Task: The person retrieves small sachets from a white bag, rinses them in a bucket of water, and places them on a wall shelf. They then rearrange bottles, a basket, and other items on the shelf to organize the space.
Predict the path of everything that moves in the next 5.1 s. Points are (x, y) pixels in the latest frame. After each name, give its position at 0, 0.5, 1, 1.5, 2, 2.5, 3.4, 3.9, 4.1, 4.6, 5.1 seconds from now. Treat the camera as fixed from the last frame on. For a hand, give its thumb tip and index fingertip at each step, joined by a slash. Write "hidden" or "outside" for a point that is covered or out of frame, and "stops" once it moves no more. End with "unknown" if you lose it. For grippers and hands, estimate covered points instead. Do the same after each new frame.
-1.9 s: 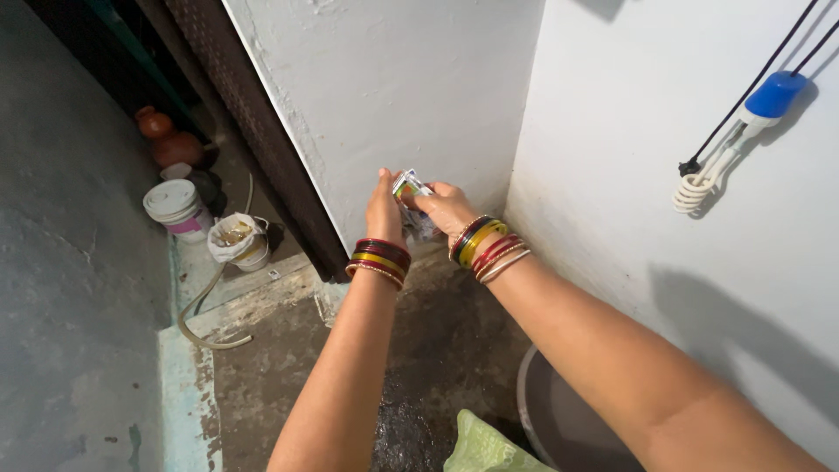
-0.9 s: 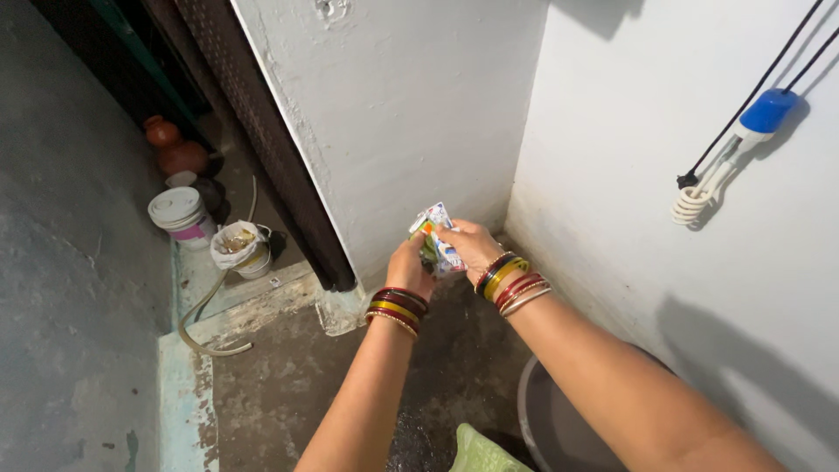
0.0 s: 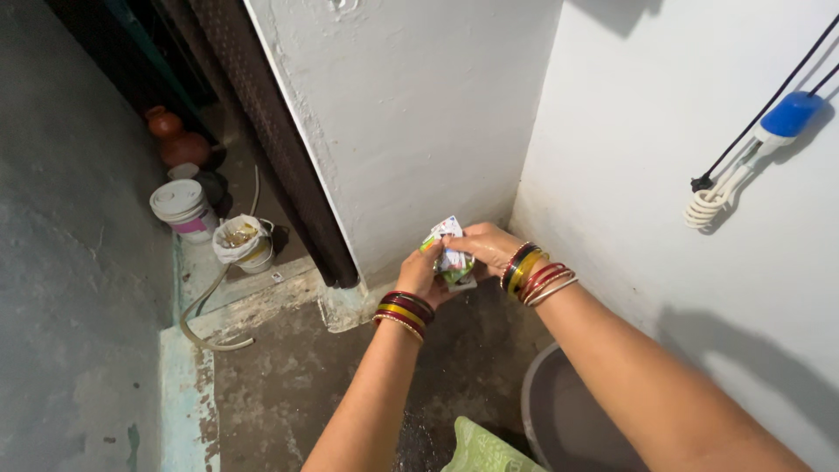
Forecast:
bunch of green and white sachets: (450, 253) (449, 230) (468, 209) (471, 196) (467, 194) (474, 195) (473, 190) (474, 196) (474, 196) (472, 190) (474, 182)
left hand: (436, 242)/(446, 242) (426, 225)/(437, 223) (446, 209)/(446, 204) (452, 197)/(453, 193) (445, 197)/(451, 189) (457, 194)/(456, 194) (463, 191)/(461, 188) (466, 193)/(466, 191) (466, 191)/(467, 190) (472, 185)/(468, 185) (473, 176)/(467, 175)
right hand: (448, 235)/(447, 247) (449, 222)/(449, 217) (473, 195)/(463, 196) (475, 191)/(471, 188) (475, 188)/(473, 186) (478, 194)/(474, 187) (491, 166)/(491, 175) (477, 183)/(487, 177) (477, 191)/(480, 190) (478, 193)/(471, 179) (477, 187)/(469, 186)

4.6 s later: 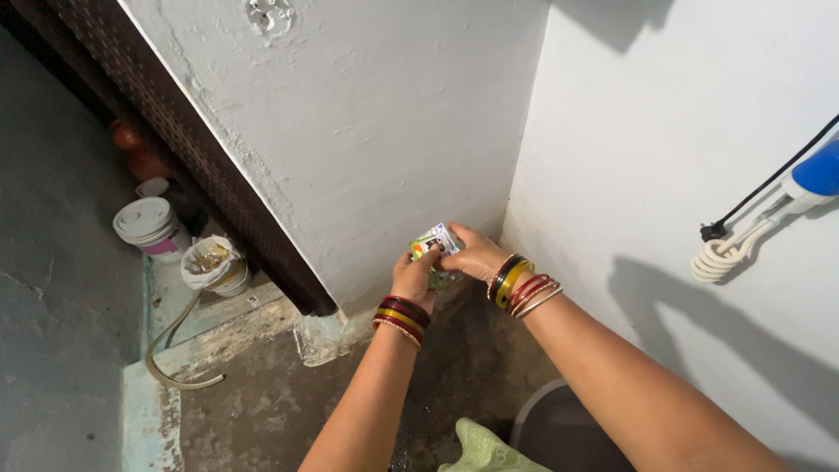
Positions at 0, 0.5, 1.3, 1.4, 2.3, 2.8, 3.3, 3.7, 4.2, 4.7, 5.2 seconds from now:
bunch of green and white sachets: (437, 252) (438, 245) (418, 227) (411, 207) (307, 71) (381, 238) (363, 212) (259, 88) (388, 267) (335, 180) (314, 55)
left hand: (436, 246)/(434, 243) (436, 238)/(431, 233) (374, 203)/(386, 206) (353, 194)/(354, 191) (242, 148)/(259, 133) (284, 264)/(282, 241) (260, 233)/(249, 217) (226, 166)/(239, 142) (262, 284)/(268, 267) (252, 203)/(282, 203) (181, 158)/(232, 136)
right hand: (442, 259)/(436, 237) (440, 255)/(430, 251) (406, 232)/(403, 231) (392, 212)/(395, 209) (299, 115)/(295, 109) (379, 241)/(385, 229) (362, 209)/(366, 204) (272, 121)/(277, 104) (387, 265)/(394, 258) (356, 197)/(351, 180) (291, 113)/(269, 88)

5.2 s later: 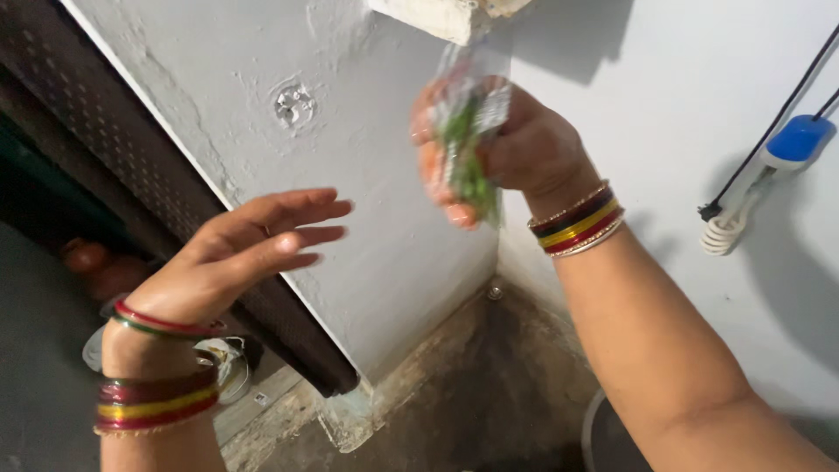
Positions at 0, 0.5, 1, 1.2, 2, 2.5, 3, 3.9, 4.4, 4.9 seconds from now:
bunch of green and white sachets: (465, 138) (405, 245) (378, 242) (391, 220) (413, 203) (423, 206) (433, 221) (429, 230) (431, 204) (426, 209)
left hand: (302, 257)/(323, 227) (332, 249)/(318, 246) (357, 202)/(369, 190) (368, 186)/(367, 178) (397, 190)/(403, 188) (405, 200)/(413, 196) (406, 199)/(430, 196) (414, 212)/(418, 210) (367, 227)/(401, 217) (377, 213)/(402, 210)
right hand: (451, 190)/(415, 173) (398, 254)/(401, 245) (371, 233)/(365, 238) (381, 206)/(380, 216) (422, 177)/(411, 186) (430, 182)/(425, 178) (434, 213)/(431, 198) (430, 218)/(426, 226) (425, 207)/(418, 204) (425, 215)/(417, 212)

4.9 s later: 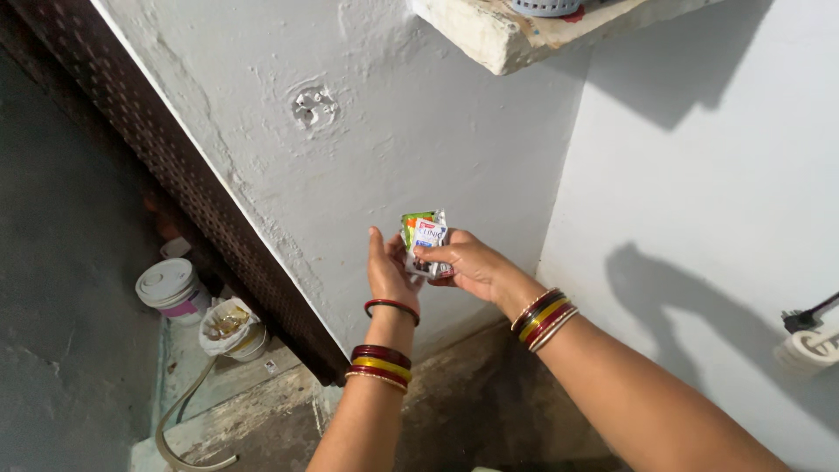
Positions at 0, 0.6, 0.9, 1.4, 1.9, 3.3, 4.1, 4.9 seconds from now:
bunch of green and white sachets: (425, 243) (430, 270) (429, 272) (426, 273) (428, 272) (439, 277) (439, 279) (445, 213)
left hand: (371, 234)/(405, 234) (381, 227)/(419, 231) (409, 243)/(423, 248) (407, 249)/(429, 248) (406, 246)/(425, 248) (405, 244)/(434, 247) (395, 246)/(423, 250) (369, 211)/(394, 210)
right hand: (415, 253)/(411, 246) (424, 266)/(416, 270) (420, 258)/(417, 267) (442, 277)/(448, 252) (444, 283)/(449, 268) (436, 266)/(431, 268) (431, 271)/(422, 266) (436, 216)/(434, 193)

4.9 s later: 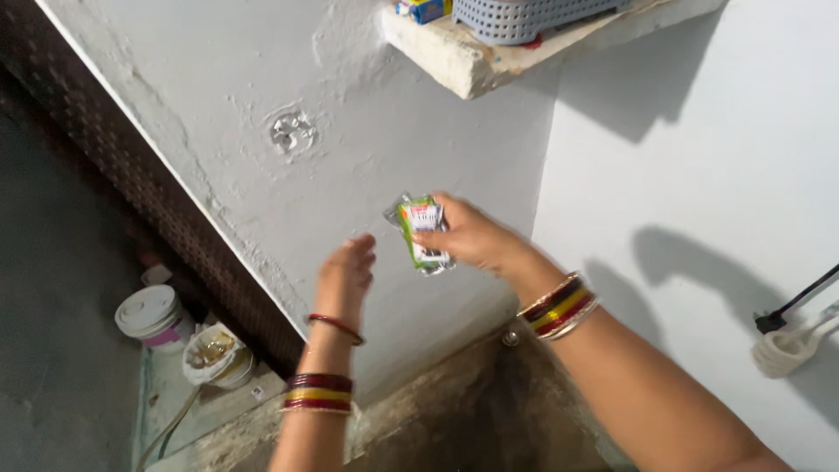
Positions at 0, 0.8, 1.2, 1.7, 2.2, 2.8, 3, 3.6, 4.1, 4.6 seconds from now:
bunch of green and white sachets: (422, 232) (600, 196) (450, 249) (455, 256) (432, 187) (456, 178) (483, 161) outside outside outside
left hand: (348, 232)/(374, 230) (323, 208)/(347, 192) (388, 216)/(375, 214) (444, 229)/(460, 234) (418, 174)/(429, 171) (450, 165)/(450, 163) (475, 152)/(461, 130) outside outside outside
right hand: (413, 235)/(410, 213) (510, 210)/(470, 210) (464, 260)/(456, 229) (453, 263)/(461, 235) (431, 193)/(456, 164) (463, 177)/(471, 165) (491, 156)/(496, 142) outside outside outside

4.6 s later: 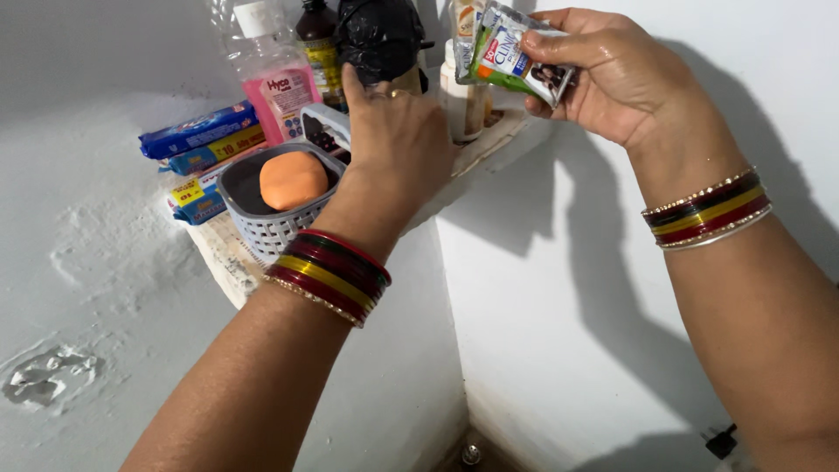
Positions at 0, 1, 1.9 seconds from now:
bunch of green and white sachets: (516, 55) (546, 35) (615, 34)
left hand: (438, 138)/(422, 131) (471, 110)/(452, 86) (530, 116)/(525, 110)
right hand: (532, 35)/(513, 31) (568, 9)/(566, 7) outside/(629, 0)

